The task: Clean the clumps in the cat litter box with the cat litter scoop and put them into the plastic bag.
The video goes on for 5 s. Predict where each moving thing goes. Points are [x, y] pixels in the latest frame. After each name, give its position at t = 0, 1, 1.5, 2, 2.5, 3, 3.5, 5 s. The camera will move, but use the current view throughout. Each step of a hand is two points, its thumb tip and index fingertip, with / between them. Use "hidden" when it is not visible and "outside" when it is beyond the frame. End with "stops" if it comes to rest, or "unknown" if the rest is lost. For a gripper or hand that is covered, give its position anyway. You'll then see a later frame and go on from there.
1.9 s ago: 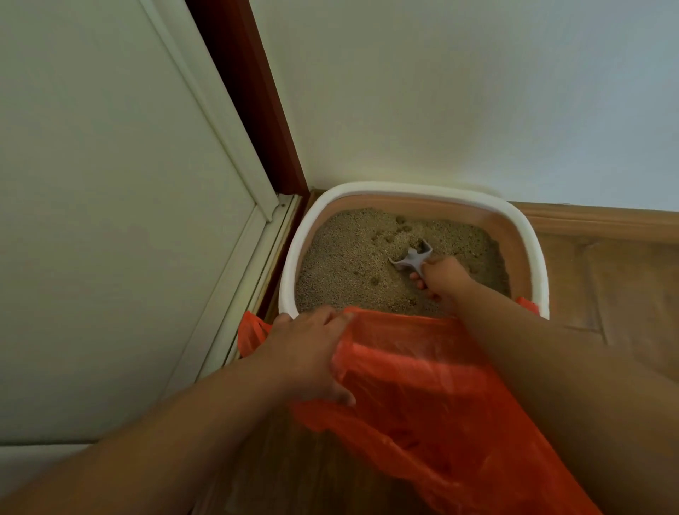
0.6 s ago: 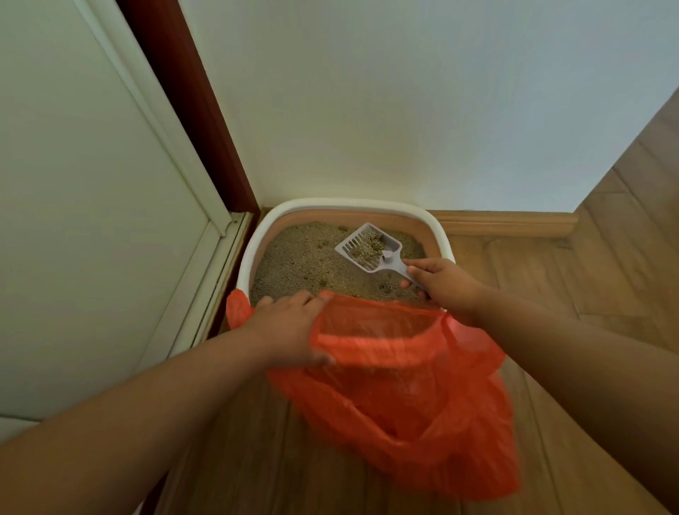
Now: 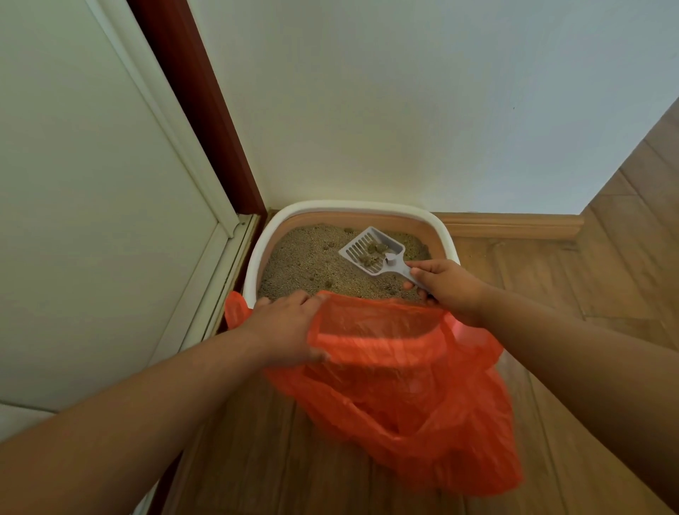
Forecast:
gray slotted litter scoop: [386, 259] [380, 259] [376, 264] [391, 334] [381, 350] [373, 340] [386, 285] [345, 312]
left hand: [331, 355]/[328, 287] [328, 342]/[327, 281] [322, 339]/[318, 278] [309, 325]/[323, 273] [312, 326]/[325, 267] [317, 328]/[326, 267] [309, 339]/[322, 295] [298, 347]/[305, 348]
right hand: [415, 270]/[405, 265] [404, 278]/[398, 270] [420, 282]/[408, 271] [421, 315]/[400, 314] [404, 318]/[396, 326] [409, 316]/[387, 315] [409, 291]/[410, 290] [359, 315]/[369, 315]

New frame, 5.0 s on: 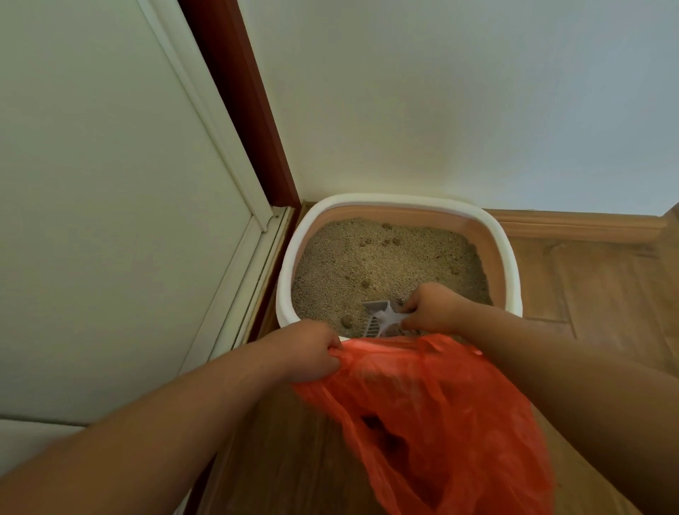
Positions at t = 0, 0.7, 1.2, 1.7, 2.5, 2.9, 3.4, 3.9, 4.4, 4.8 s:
gray slotted litter scoop: [386, 317] [375, 286] [453, 300] [431, 302] [361, 304] [335, 304] [335, 303] [367, 270] [419, 260] [432, 265]
red plastic bag: [440, 419] [427, 417] [439, 427] [436, 422] [417, 408] [403, 408] [396, 410] [411, 412] [429, 416] [428, 416]
left hand: [338, 357]/[345, 358] [330, 354]/[335, 354] [350, 352]/[355, 350] [344, 350]/[347, 351] [331, 345]/[336, 344] [327, 346]/[331, 342] [320, 349]/[323, 346] [330, 343]/[332, 339] [359, 329]/[357, 331] [365, 328]/[372, 304]
right hand: [403, 323]/[412, 323] [402, 299]/[399, 298] [479, 304]/[486, 303] [449, 306]/[459, 312] [377, 309]/[375, 307] [350, 310]/[349, 311] [355, 314]/[350, 308] [393, 287]/[389, 281] [452, 278]/[446, 270] [465, 286]/[461, 276]

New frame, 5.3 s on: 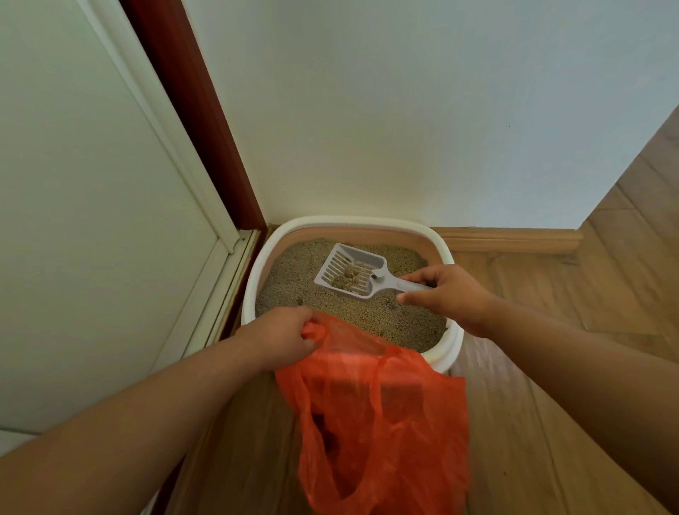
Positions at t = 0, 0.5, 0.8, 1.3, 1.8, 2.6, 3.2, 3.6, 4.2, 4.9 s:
gray slotted litter scoop: [370, 277] [374, 278] [372, 273] [370, 351] [366, 369] [405, 285] [410, 320] [394, 300] [363, 266] [306, 273]
red plastic bag: [379, 412] [378, 412] [376, 414] [377, 421] [382, 419] [360, 412] [364, 410] [362, 402] [359, 381] [348, 375]
left hand: [315, 337]/[322, 312] [310, 339]/[320, 315] [306, 340]/[316, 317] [289, 362]/[322, 320] [296, 361]/[333, 318] [289, 351]/[312, 312] [299, 353]/[324, 315] [295, 344]/[318, 308] [288, 325]/[299, 289] [283, 329]/[293, 291]
right hand: [399, 299]/[398, 284] [402, 296]/[399, 283] [404, 294]/[399, 280] [406, 333]/[388, 329] [386, 347]/[395, 342] [427, 290]/[430, 290] [404, 320]/[429, 309] [406, 305]/[416, 313] [371, 272]/[375, 265] [320, 283]/[319, 277]

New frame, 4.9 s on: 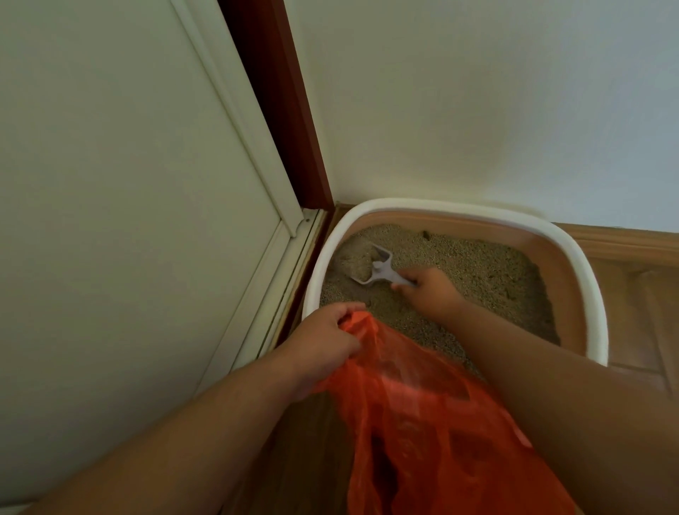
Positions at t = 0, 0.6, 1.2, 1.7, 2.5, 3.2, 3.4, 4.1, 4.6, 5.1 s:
gray slotted litter scoop: [380, 271] [451, 253] [505, 290] [513, 300] [491, 455] [490, 455] [492, 438] [540, 318] [520, 301] [471, 275]
red plastic bag: [440, 430] [458, 458] [476, 500] [471, 503] outside outside [487, 513] [471, 488] [472, 479] [467, 452]
left hand: [355, 351]/[368, 301] [368, 362]/[381, 309] [392, 398]/[418, 341] [376, 415]/[411, 334] [378, 396]/[424, 327] [372, 394]/[419, 324] [371, 391]/[414, 322] [361, 390]/[399, 323] [366, 385]/[404, 323] [364, 377]/[400, 315]
right hand: [397, 285]/[394, 276] [482, 279]/[477, 263] [546, 323]/[535, 304] [574, 333]/[554, 310] [541, 450]/[535, 441] [541, 454]/[513, 439] [554, 425]/[522, 417] [546, 336]/[564, 322] [531, 320]/[546, 318] [488, 286]/[486, 282]

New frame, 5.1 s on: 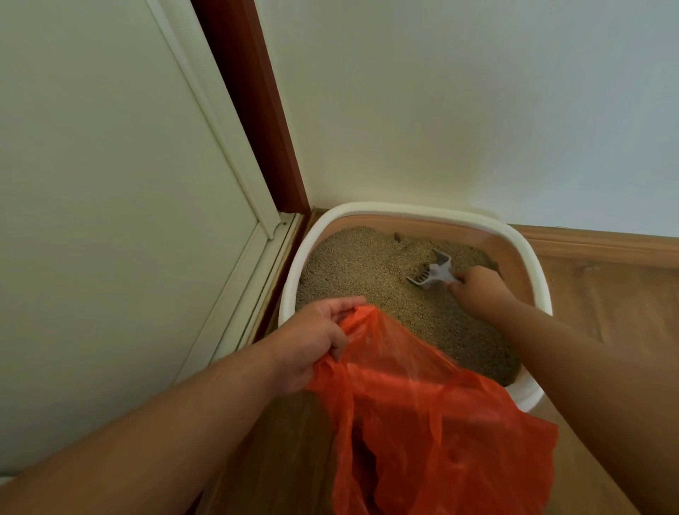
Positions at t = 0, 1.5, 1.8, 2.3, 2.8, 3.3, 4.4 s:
gray slotted litter scoop: [437, 272] [395, 303] [377, 304] [369, 300] [344, 288] [339, 282] [471, 286]
red plastic bag: [430, 425] [421, 415] [416, 416] [405, 414] [386, 414] [392, 417] [427, 455]
left hand: [336, 362]/[369, 305] [327, 376]/[366, 322] [322, 377]/[358, 318] [307, 379]/[344, 323] [298, 391]/[337, 327] [299, 395]/[338, 331] [335, 393]/[378, 339]
right hand: [452, 281]/[451, 278] [422, 309]/[417, 310] [399, 310]/[401, 316] [388, 305]/[391, 316] [364, 298]/[358, 294] [366, 294]/[358, 291] [517, 313]/[505, 296]

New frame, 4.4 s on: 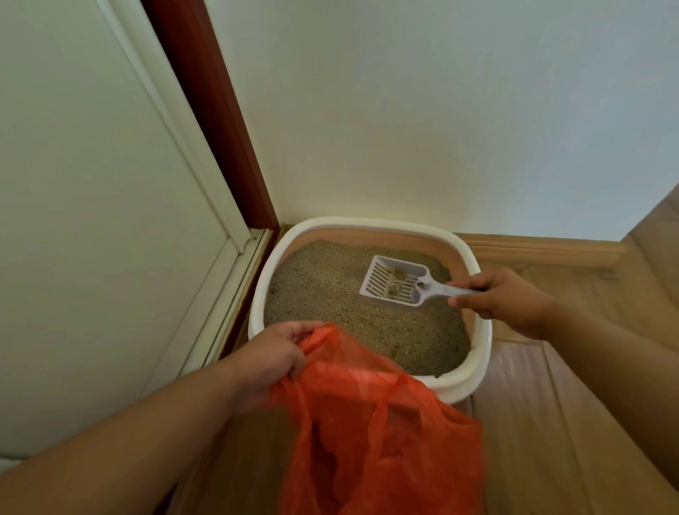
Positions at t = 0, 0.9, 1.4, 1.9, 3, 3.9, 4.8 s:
gray slotted litter scoop: [415, 285] [448, 316] [402, 337] [399, 294] [403, 322] [364, 401] [416, 327]
red plastic bag: [377, 430] [377, 430] [370, 427] [376, 436] [381, 449] [384, 448] [367, 451]
left hand: [295, 382]/[334, 333] [292, 379]/[334, 329] [280, 379]/[318, 329] [286, 384]/[328, 333] [290, 380]/[332, 327] [284, 379]/[333, 329] [269, 394]/[324, 370]
right hand: [452, 305]/[443, 291] [479, 318]/[468, 310] [421, 339]/[417, 335] [433, 313]/[424, 298] [454, 322]/[434, 310] [401, 381]/[385, 372] [440, 325]/[448, 326]

